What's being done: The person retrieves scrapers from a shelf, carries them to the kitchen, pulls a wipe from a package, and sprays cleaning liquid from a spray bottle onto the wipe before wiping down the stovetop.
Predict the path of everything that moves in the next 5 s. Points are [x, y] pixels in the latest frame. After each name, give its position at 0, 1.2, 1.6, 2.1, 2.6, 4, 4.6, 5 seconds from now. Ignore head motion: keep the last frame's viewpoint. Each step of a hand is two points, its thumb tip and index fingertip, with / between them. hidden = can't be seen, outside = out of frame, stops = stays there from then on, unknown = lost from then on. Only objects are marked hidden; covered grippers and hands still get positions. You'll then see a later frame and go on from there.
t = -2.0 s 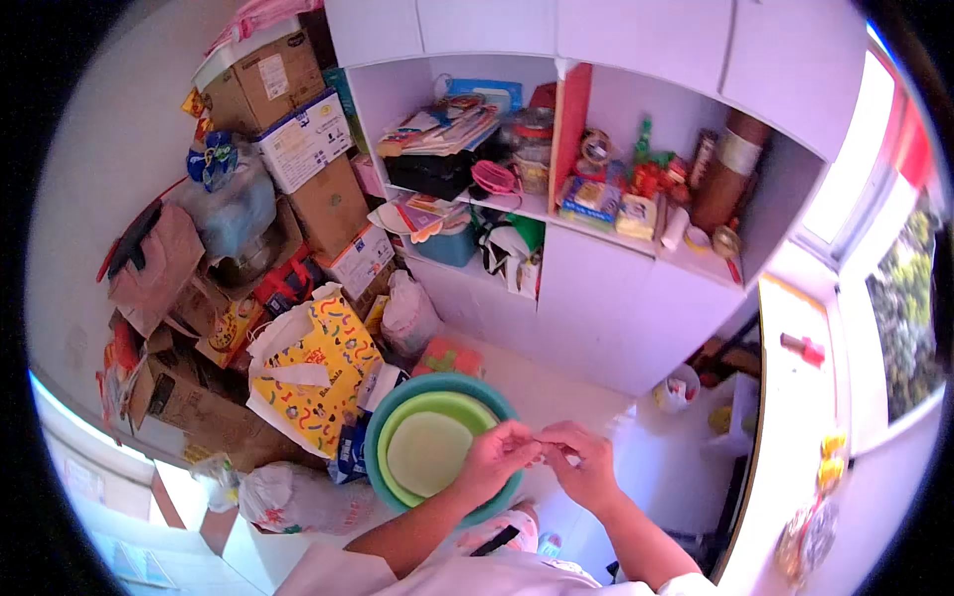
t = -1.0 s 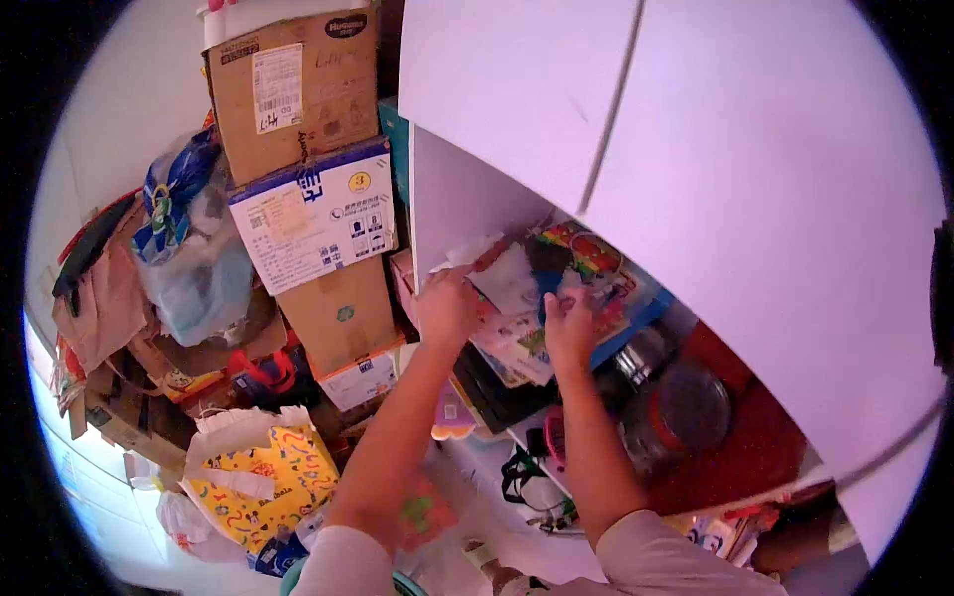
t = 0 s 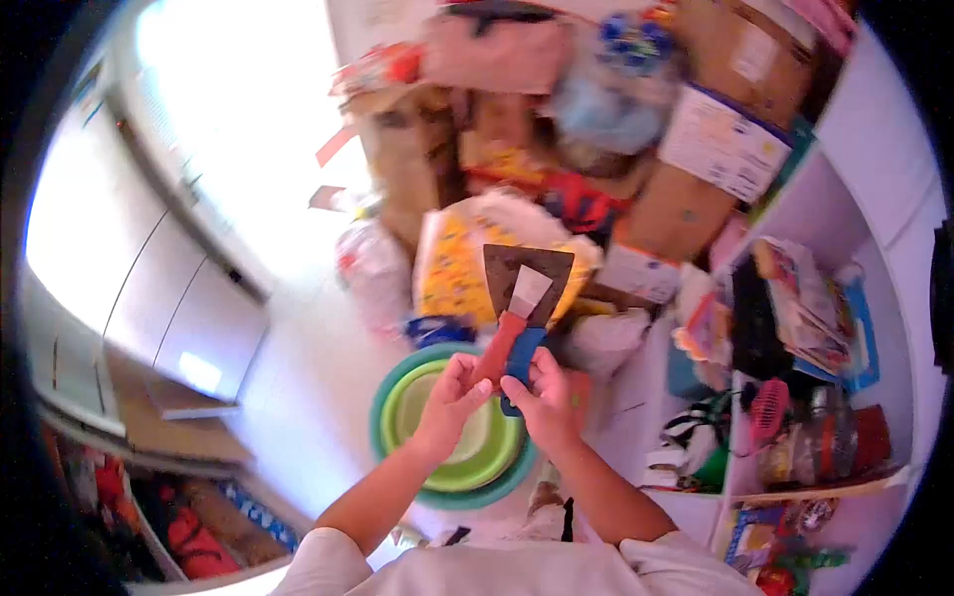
red-handled narrow scraper: [511, 323] [180, 214] [238, 125] [296, 59] [365, 32] [578, 24] [671, 60] [733, 91]
blue-handled wide scraper: [534, 320] [184, 206] [235, 124] [294, 60] [365, 30] [580, 21] [674, 52] [735, 84]
left hand: [488, 380]/[486, 365] [182, 225]/[190, 223] [236, 135]/[241, 134] [294, 66]/[298, 67] [361, 35]/[365, 37] [573, 23]/[577, 28] [667, 55]/[669, 59] [730, 86]/[732, 92]
right hand: [502, 380]/[509, 347] [180, 238]/[187, 229] [231, 144]/[238, 140] [292, 71]/[296, 70] [357, 40]/[362, 38] [569, 26]/[573, 28] [663, 58]/[666, 62] [724, 88]/[727, 92]

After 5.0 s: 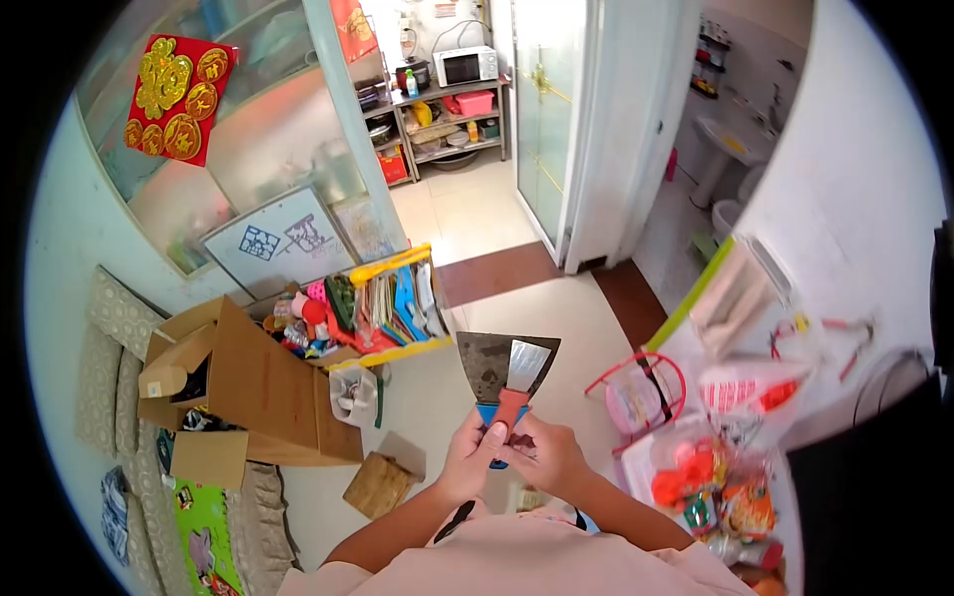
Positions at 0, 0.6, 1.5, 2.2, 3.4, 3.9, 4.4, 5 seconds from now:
red-handled narrow scraper: [514, 395] [483, 117] [422, 79] [363, 87] [275, 137] [275, 138] [260, 145] [254, 148]
blue-handled wide scraper: [495, 387] [468, 107] [415, 78] [357, 85] [271, 137] [271, 136] [257, 143] [252, 147]
left hand: [499, 423]/[515, 404] [476, 126]/[482, 127] [421, 84]/[423, 86] [365, 87]/[364, 91] [269, 153]/[267, 157] [265, 155]/[263, 160] [257, 150]/[251, 153] [248, 156]/[248, 158]
right hand: [495, 450]/[512, 433] [476, 141]/[479, 138] [423, 89]/[422, 90] [367, 91]/[364, 94] [274, 144]/[275, 145] [273, 145]/[275, 144] [259, 150]/[262, 150] [250, 155]/[250, 155]

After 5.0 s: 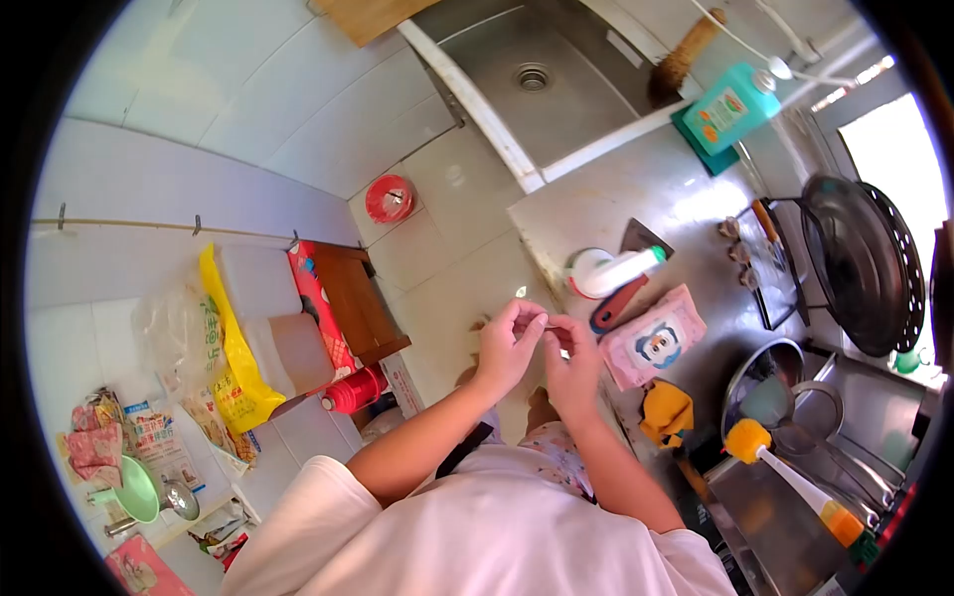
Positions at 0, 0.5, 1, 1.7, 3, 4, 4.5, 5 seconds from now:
small red plastic basin: [391, 198] [391, 198] [391, 198] [402, 226] [576, 479] [527, 351] stops
left hand: [542, 318]/[536, 311] [359, 227]/[362, 228] [397, 219]/[395, 223] [397, 260]/[400, 262] [560, 520]/[561, 510] [553, 474]/[548, 466] [552, 554]/[562, 543] [530, 552]/[549, 540]
right hand: [548, 337]/[556, 319] [369, 227]/[371, 228] [404, 214]/[406, 216] [415, 251]/[417, 250] [559, 496]/[555, 496] [546, 458]/[544, 456] [564, 553]/[563, 550] [545, 547]/[545, 543]

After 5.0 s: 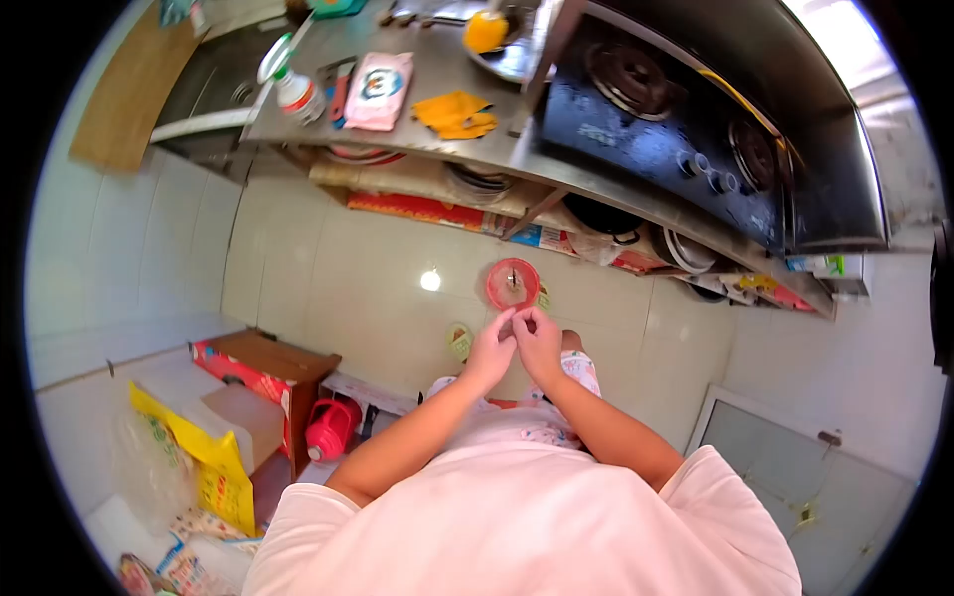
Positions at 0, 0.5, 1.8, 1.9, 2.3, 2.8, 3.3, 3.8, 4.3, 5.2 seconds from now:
left hand: [511, 340]/[514, 311] [444, 309]/[438, 280] [349, 117]/[349, 100] [337, 117]/[336, 101] [324, 122]/[324, 99] [370, 105]/[354, 78] [366, 108]/[363, 80] [357, 105]/[356, 81] [363, 112]/[357, 84] [369, 104]/[366, 97]
right hand: [517, 319]/[516, 319] [442, 289]/[442, 290] [390, 102]/[401, 99] [392, 111]/[405, 109] [392, 88]/[406, 83] [398, 108]/[409, 106] [372, 80]/[390, 87] [409, 89]/[406, 79] [392, 97]/[391, 86] [379, 107]/[378, 98]

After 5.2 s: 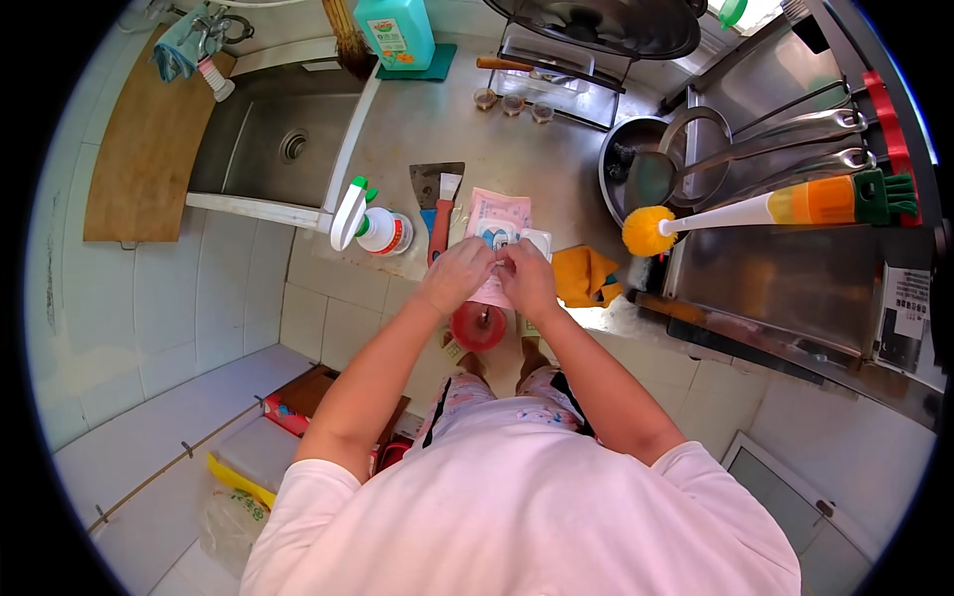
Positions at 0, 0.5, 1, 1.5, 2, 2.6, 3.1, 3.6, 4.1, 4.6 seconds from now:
white wet wipe: hidden hidden hidden hidden [464, 236] [530, 318] [682, 398] [742, 396] [692, 386] [777, 350]
left hand: [489, 268]/[486, 260] [485, 269]/[483, 259] [489, 255]/[488, 254] [493, 250]/[490, 253] [436, 254]/[444, 246] [505, 305]/[504, 293] [680, 392]/[684, 372] [739, 395]/[738, 381] [686, 385]/[677, 377] [726, 394]/[732, 385]
right hand: [500, 271]/[500, 260] [505, 236]/[510, 231] [507, 238]/[512, 236] [506, 235]/[512, 233] [504, 238]/[508, 236] [537, 327]/[540, 309] [689, 407]/[697, 375] [751, 397]/[748, 390] [711, 380]/[701, 375] [772, 358]/[772, 346]

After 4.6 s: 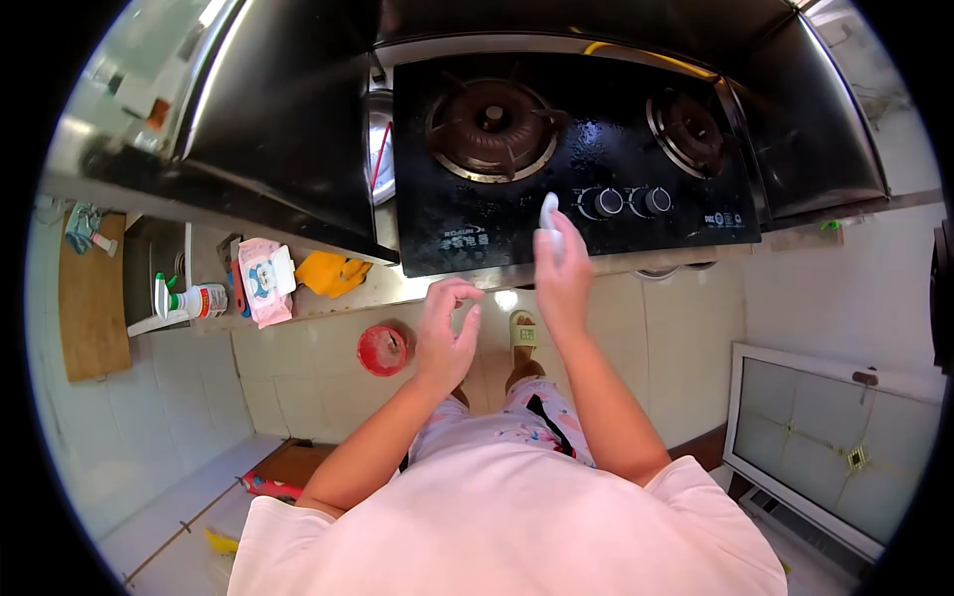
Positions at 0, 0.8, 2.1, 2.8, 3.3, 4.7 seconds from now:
white spray bottle with green nozzle: [194, 301] [194, 301] [194, 301] [194, 301] [194, 295] [420, 331]
white wet wipe: [550, 219] [500, 215] [422, 245] [360, 326] [254, 310] [498, 280]
left hand: [477, 310]/[476, 295] [458, 286]/[462, 274] [408, 304]/[411, 284] [316, 328]/[309, 320] [191, 292]/[182, 300] [436, 312]/[420, 301]
right hand: [539, 233]/[547, 219] [489, 251]/[488, 208] [438, 287]/[417, 270] [367, 314]/[361, 308] [259, 294]/[257, 290] [520, 272]/[505, 259]

